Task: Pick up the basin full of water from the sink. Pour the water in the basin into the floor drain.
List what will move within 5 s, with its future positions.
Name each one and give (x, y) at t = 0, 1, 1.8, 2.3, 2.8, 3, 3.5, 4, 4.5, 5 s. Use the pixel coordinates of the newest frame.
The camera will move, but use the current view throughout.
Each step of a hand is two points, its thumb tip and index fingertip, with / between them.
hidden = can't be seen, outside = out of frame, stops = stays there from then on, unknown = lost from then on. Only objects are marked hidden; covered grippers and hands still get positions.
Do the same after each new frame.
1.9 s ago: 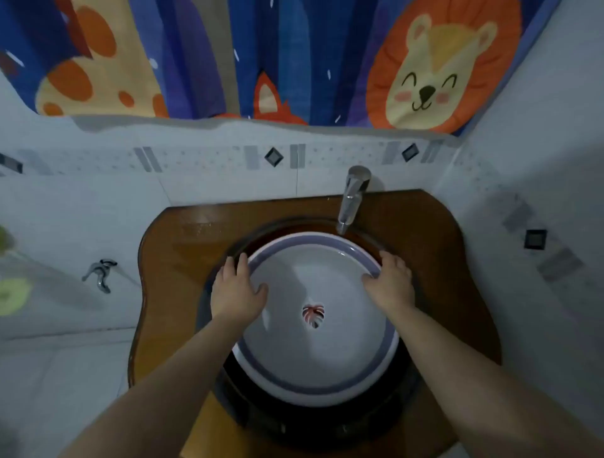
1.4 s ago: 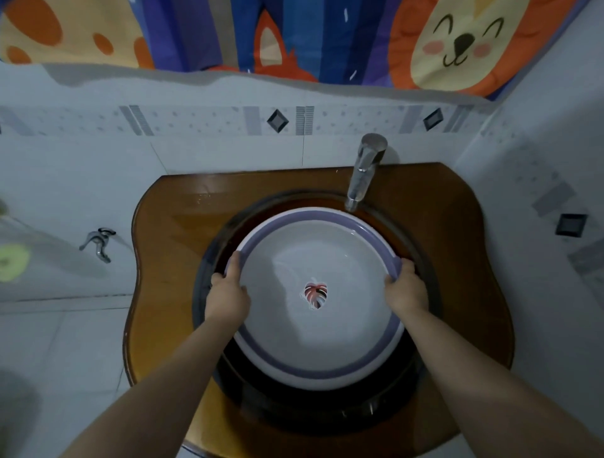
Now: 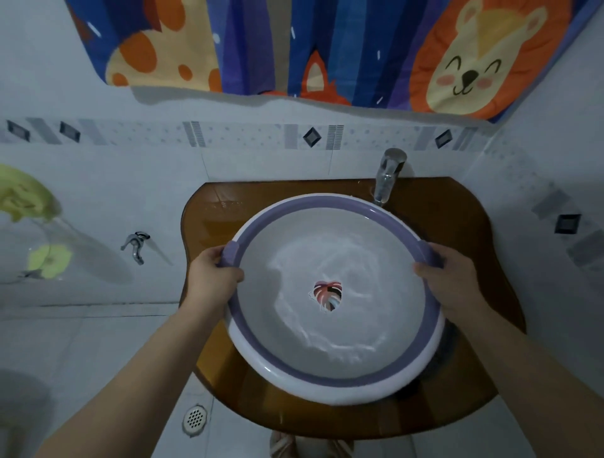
white plastic basin with purple rim: (330, 297) (150, 332) outside outside (71, 434) (94, 428) (127, 420) (148, 411) (155, 404) (159, 397)
left hand: (242, 267)/(231, 247) outside outside outside outside outside outside (85, 449)/(100, 451) (98, 440)/(111, 444) (106, 428)/(118, 432)
right hand: (414, 262)/(421, 243) (219, 215)/(217, 214) outside (35, 338)/(49, 353) (101, 351)/(111, 361) (118, 353)/(126, 363) (146, 357)/(153, 366) (163, 355)/(169, 362) (169, 351)/(177, 360) (176, 346)/(183, 354)

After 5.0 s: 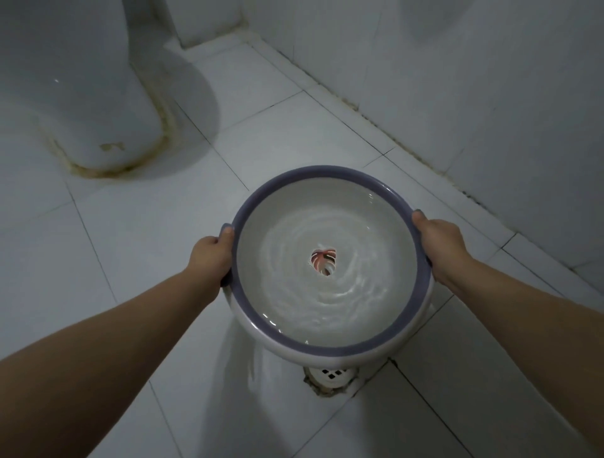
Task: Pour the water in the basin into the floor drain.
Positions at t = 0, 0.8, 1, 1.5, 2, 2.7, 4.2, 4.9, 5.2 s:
white plastic basin with purple rim: (326, 263) (339, 262) (342, 261) (339, 262) (334, 262) (331, 260) stops
left hand: (228, 221)/(234, 248) (237, 225)/(238, 247) (242, 224)/(243, 247) (242, 225)/(242, 249) (234, 225)/(235, 250) (231, 223)/(231, 248) (228, 226)/(227, 250) stops
right hand: (414, 211)/(410, 237) (429, 208)/(423, 230) (433, 209)/(427, 230) (432, 211)/(426, 233) (424, 210)/(422, 234) (425, 208)/(421, 231) stops

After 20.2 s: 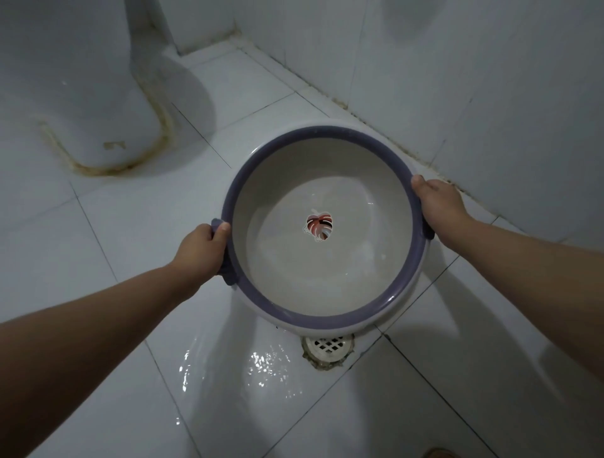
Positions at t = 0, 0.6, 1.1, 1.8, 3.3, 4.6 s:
left hand: (224, 220)/(228, 243) (224, 222)/(227, 240) (225, 224)/(228, 241) (220, 223)/(223, 238) (223, 230)/(226, 243) (228, 240)/(231, 249)
right hand: (414, 175)/(415, 200) (416, 174)/(415, 200) (416, 177)/(418, 202) (413, 175)/(411, 199) (420, 177)/(422, 205) (408, 195)/(416, 206)

